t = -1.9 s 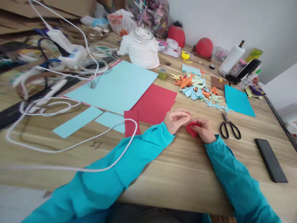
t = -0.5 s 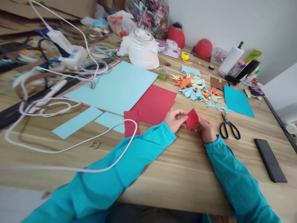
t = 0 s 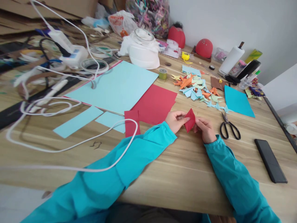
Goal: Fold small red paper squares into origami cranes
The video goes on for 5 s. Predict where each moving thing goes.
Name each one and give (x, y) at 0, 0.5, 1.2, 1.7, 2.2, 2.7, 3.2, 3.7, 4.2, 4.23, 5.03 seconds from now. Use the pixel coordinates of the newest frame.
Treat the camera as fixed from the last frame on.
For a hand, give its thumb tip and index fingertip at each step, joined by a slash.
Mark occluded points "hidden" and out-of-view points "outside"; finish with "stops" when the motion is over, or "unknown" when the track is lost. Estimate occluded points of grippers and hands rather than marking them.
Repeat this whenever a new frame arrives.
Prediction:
small folded red origami paper: (190, 120) (190, 121) (190, 123) (191, 122) (191, 123) (192, 124) (192, 126) stops
left hand: (193, 118)/(190, 116) (192, 119)/(191, 118) (194, 120)/(192, 119) (193, 119)/(193, 119) (194, 120)/(193, 118) (193, 121)/(194, 120) (192, 121)/(196, 121) (191, 122)/(195, 124) (188, 120)/(191, 121) (188, 120)/(191, 121) (196, 126)/(193, 119)
right hand: (196, 120)/(191, 122) (191, 122)/(189, 123) (192, 123)/(191, 124) (195, 122)/(194, 123) (196, 121)/(193, 123) (194, 122)/(194, 121) (192, 124)/(193, 118) stops

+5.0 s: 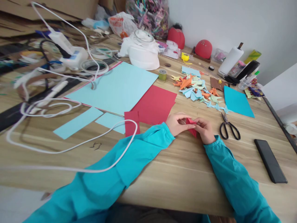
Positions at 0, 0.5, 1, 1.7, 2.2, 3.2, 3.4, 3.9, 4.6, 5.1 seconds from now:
small folded red origami paper: (192, 128) (189, 128) (188, 129) (188, 129) (188, 128) (190, 123) (191, 121) (190, 126) (189, 128) (192, 124)
left hand: (196, 126)/(193, 120) (194, 123)/(190, 124) (191, 117)/(188, 124) (189, 112)/(189, 123) unknown
right hand: (191, 124)/(192, 125) (190, 126)/(190, 128) (191, 125)/(191, 129) (191, 125)/(191, 129) (191, 125)/(191, 129) (195, 120)/(195, 121) (194, 121)/(197, 116) (191, 123)/(192, 127) (191, 123)/(191, 126) (194, 120)/(193, 123)

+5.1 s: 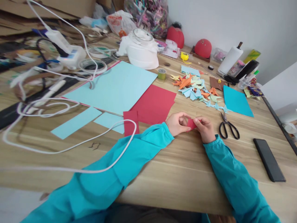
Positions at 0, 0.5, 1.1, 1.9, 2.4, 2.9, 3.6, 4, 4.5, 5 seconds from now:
right hand: (193, 120)/(193, 123) (198, 116)/(196, 122) (191, 121)/(192, 127) (194, 119)/(195, 124) (192, 120)/(193, 129) (193, 120)/(194, 127) (195, 119)/(196, 125) (193, 120)/(193, 123) (198, 116)/(192, 127) (198, 116)/(194, 127)

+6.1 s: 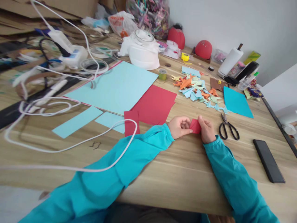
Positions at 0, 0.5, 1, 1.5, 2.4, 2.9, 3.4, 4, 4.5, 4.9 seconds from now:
small folded red origami paper: (195, 126) (194, 118) (191, 124) (188, 122) (189, 126) (189, 124) (190, 126) (193, 123) stops
left hand: (195, 132)/(191, 126) (190, 122)/(192, 120) (190, 120)/(188, 114) (187, 118)/(187, 112) (190, 121)/(191, 118) (189, 119)/(190, 116) (189, 120)/(190, 118) (192, 127)/(194, 117) (192, 128)/(194, 117) (192, 124)/(194, 117)
right hand: (199, 116)/(196, 126) (201, 115)/(195, 115) (193, 122)/(194, 116) (192, 121)/(192, 117) (193, 122)/(192, 120) (193, 122)/(192, 118) (195, 122)/(193, 119) (197, 120)/(195, 117) (196, 120)/(195, 117) (196, 120)/(193, 118)

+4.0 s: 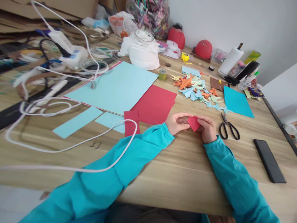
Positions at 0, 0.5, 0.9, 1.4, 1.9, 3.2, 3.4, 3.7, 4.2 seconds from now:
left hand: (192, 127)/(194, 117) (192, 128)/(194, 117) (192, 124)/(194, 117) (191, 121)/(191, 118) (192, 121)/(191, 121) (191, 116)/(192, 116) (191, 115)/(193, 117) (192, 116)/(193, 118) (195, 120)/(193, 119)
right hand: (197, 120)/(196, 117) (197, 120)/(195, 117) (196, 119)/(193, 118) (191, 124)/(190, 120) (190, 123)/(190, 122) stops

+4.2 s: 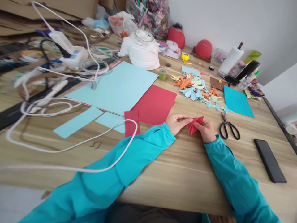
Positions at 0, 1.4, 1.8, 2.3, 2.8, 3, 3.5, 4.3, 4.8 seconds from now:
right hand: (193, 122)/(191, 122) (192, 121)/(190, 121) (191, 124)/(191, 122) (191, 124)/(191, 122) (188, 126)/(187, 126) (188, 126)/(187, 127) (189, 125)/(189, 124) (190, 124)/(190, 122) (198, 119)/(191, 124)

